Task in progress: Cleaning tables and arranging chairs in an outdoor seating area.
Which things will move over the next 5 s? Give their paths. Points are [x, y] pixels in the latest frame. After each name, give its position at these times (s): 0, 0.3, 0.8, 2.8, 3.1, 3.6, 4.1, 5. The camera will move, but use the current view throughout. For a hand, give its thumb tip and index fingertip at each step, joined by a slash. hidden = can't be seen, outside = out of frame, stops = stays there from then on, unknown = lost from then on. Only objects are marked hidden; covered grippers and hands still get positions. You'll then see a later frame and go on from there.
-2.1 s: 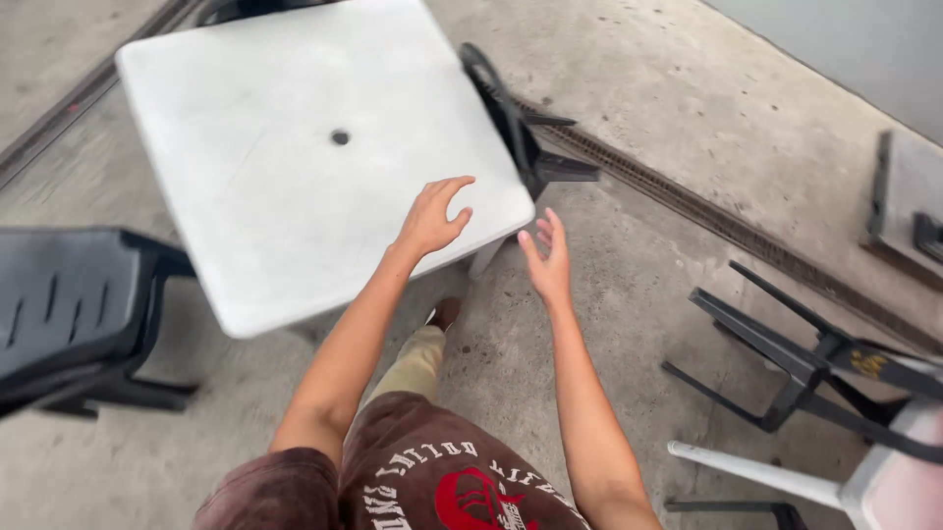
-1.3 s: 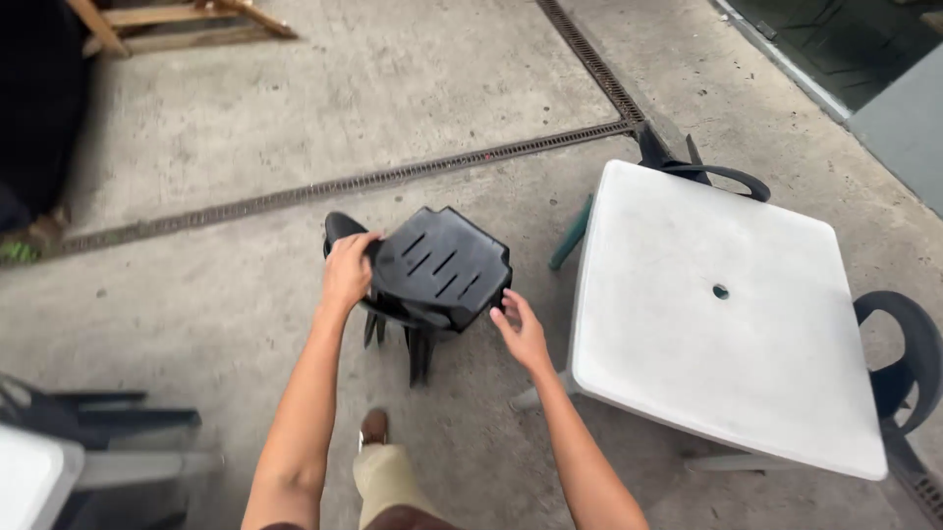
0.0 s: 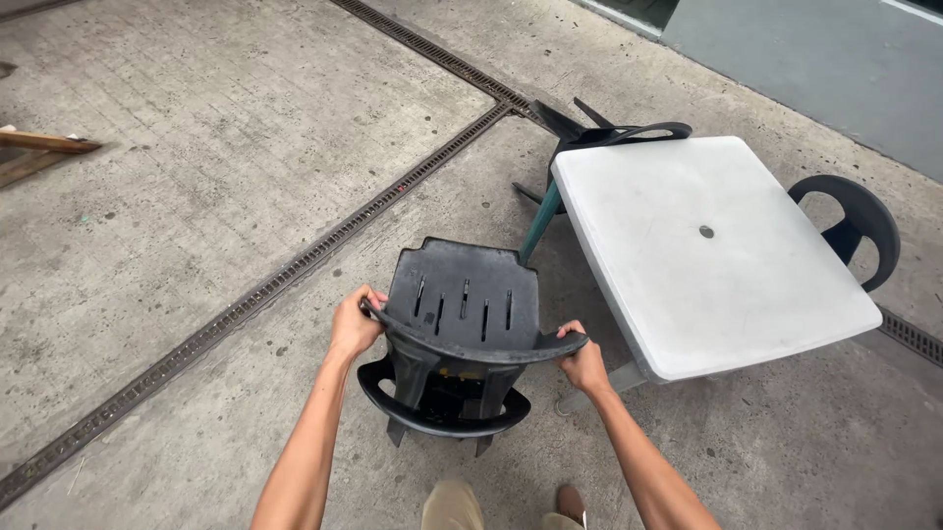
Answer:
black plastic chair with yellow LG mark: [460, 317] [444, 334] [386, 423] [347, 113] [379, 157] [474, 252] [541, 312] [578, 304]
left hand: [378, 318]/[369, 307] [370, 336]/[342, 299] [266, 410]/[200, 383] unknown
right hand: [542, 354]/[559, 335] [527, 341]/[546, 321] [476, 356]/[481, 340] [539, 9]/outside [552, 91]/[539, 48] [612, 179]/[612, 141] [644, 251]/[645, 230] [631, 255]/[622, 240]

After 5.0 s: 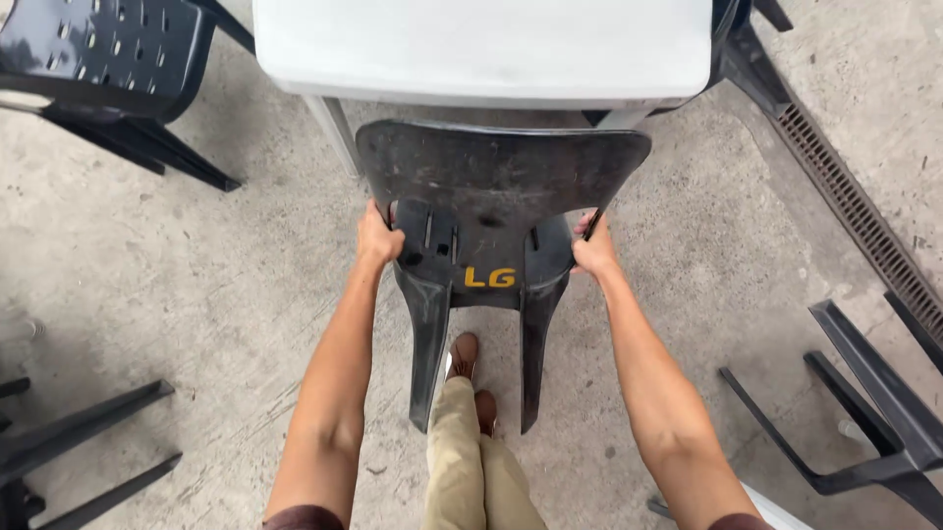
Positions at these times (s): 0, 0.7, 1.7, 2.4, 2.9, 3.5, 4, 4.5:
black plastic chair with yellow LG mark: [489, 236] [488, 251] [388, 236] stops
glossy black plastic chair: [96, 59] [96, 59] [96, 59] [96, 59] [96, 59] outside outside outside
left hand: [392, 223]/[381, 197] [403, 255]/[375, 229] [156, 208]/[121, 135] outside outside outside outside outside
right hand: [579, 233]/[585, 212] [567, 257]/[577, 230] [319, 273]/[370, 230] outside outside outside outside outside

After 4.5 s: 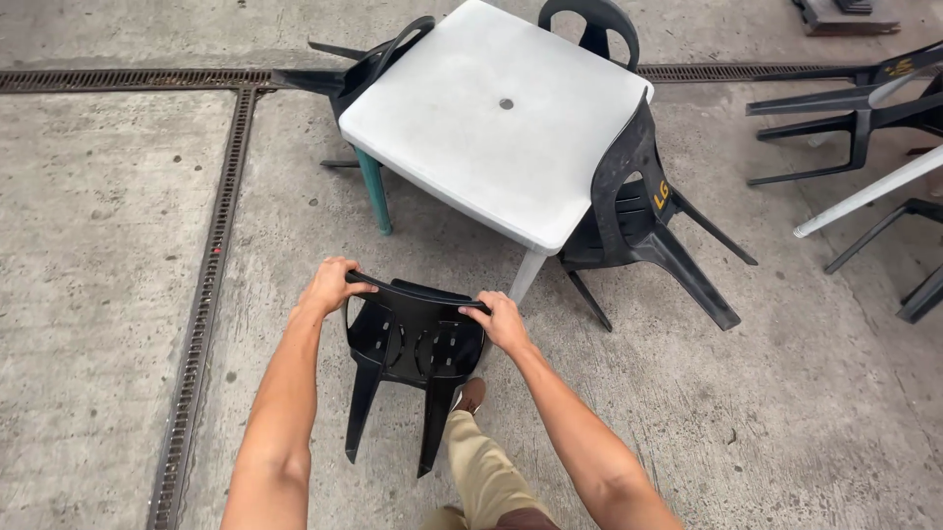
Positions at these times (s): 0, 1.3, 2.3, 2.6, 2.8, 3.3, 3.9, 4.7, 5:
glossy black plastic chair: [415, 336] [414, 209] [447, 212] hidden hidden hidden hidden hidden hidden
left hand: [372, 293]/[355, 280] [404, 160]/[392, 130] [630, 317]/[661, 294] outside outside outside outside outside outside
right hand: [459, 310]/[476, 310] [460, 193]/[478, 175] [620, 448]/[663, 488] outside outside outside outside outside outside

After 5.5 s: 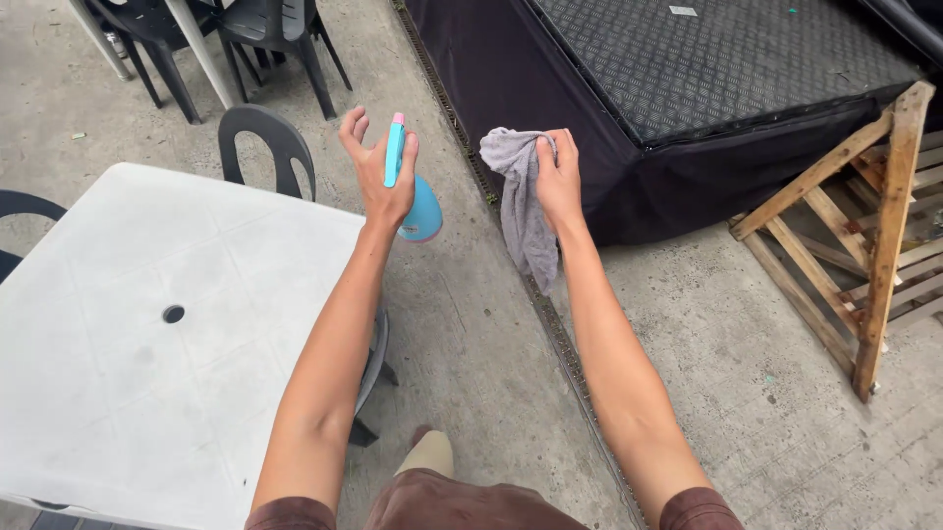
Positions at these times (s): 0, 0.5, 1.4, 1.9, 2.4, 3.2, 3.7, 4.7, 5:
black plastic chair with white scribble: [374, 361] [374, 361] [374, 361] [374, 361] [374, 361] [374, 361] [361, 392] [450, 407] [447, 411]
blue spray bottle: [411, 191] [530, 87] [604, 35] [600, 59] [616, 64] stops
gray cleaning cloth: [522, 199] [618, 114] [660, 34] [646, 86] [663, 99] stops
left hand: [412, 139]/[406, 129] [562, 19]/[557, 14] outside [643, 16]/outside [582, 39]/outside [373, 360]/[345, 369] [359, 432]/[327, 450] [496, 458]/[479, 469] [482, 488]/[461, 488]
right hand: [541, 140]/[533, 144] [695, 30]/[681, 39] outside [699, 9]/[687, 10] outside [406, 238]/[397, 233] [366, 343]/[369, 338] [508, 358]/[496, 355] [496, 356]/[479, 343]

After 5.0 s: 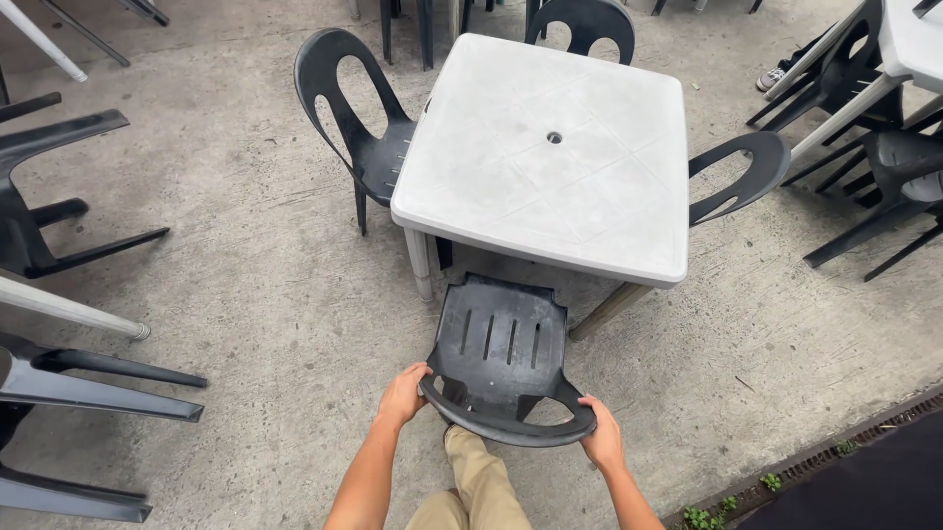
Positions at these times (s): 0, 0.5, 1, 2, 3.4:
black plastic chair with white scribble: [504, 361] [503, 357] [506, 349] [555, 406] [554, 406]
left hand: [428, 399]/[430, 374] [441, 375]/[431, 352] [440, 347]/[433, 335] [453, 392]/[443, 374] [446, 405]/[437, 385]
right hand: [569, 422]/[581, 399] [559, 391]/[576, 375] [582, 381]/[595, 378] [686, 457]/[706, 451] [691, 469]/[713, 465]

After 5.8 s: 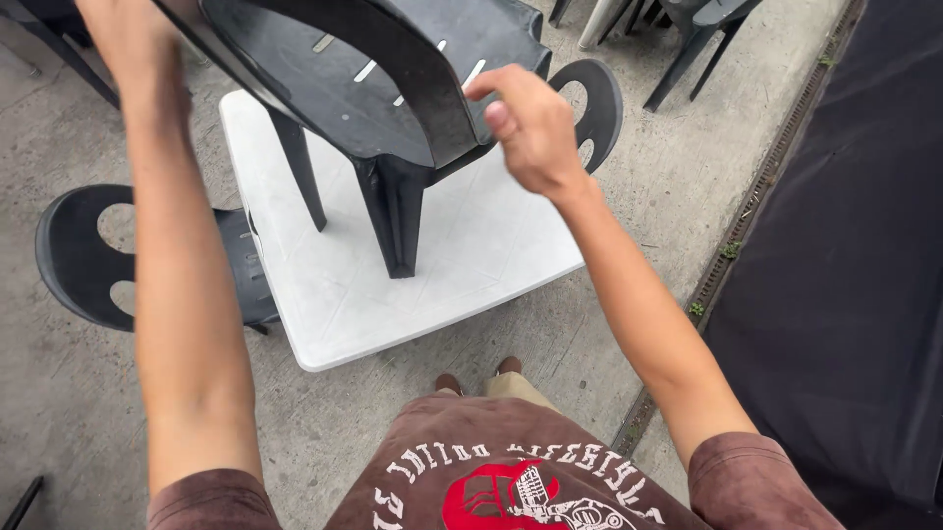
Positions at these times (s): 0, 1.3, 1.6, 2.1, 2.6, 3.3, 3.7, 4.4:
black plastic chair with white scribble: [376, 88] [354, 127] [442, 155] stops
left hand: outside [269, 161]/[228, 129] [383, 255]/[361, 231] [499, 264]/[479, 235] [857, 311]/[841, 271] outside outside outside
right hand: [489, 107]/[473, 88] [479, 229]/[485, 182] [515, 242]/[536, 197] [685, 279]/[722, 238] outside outside outside outside

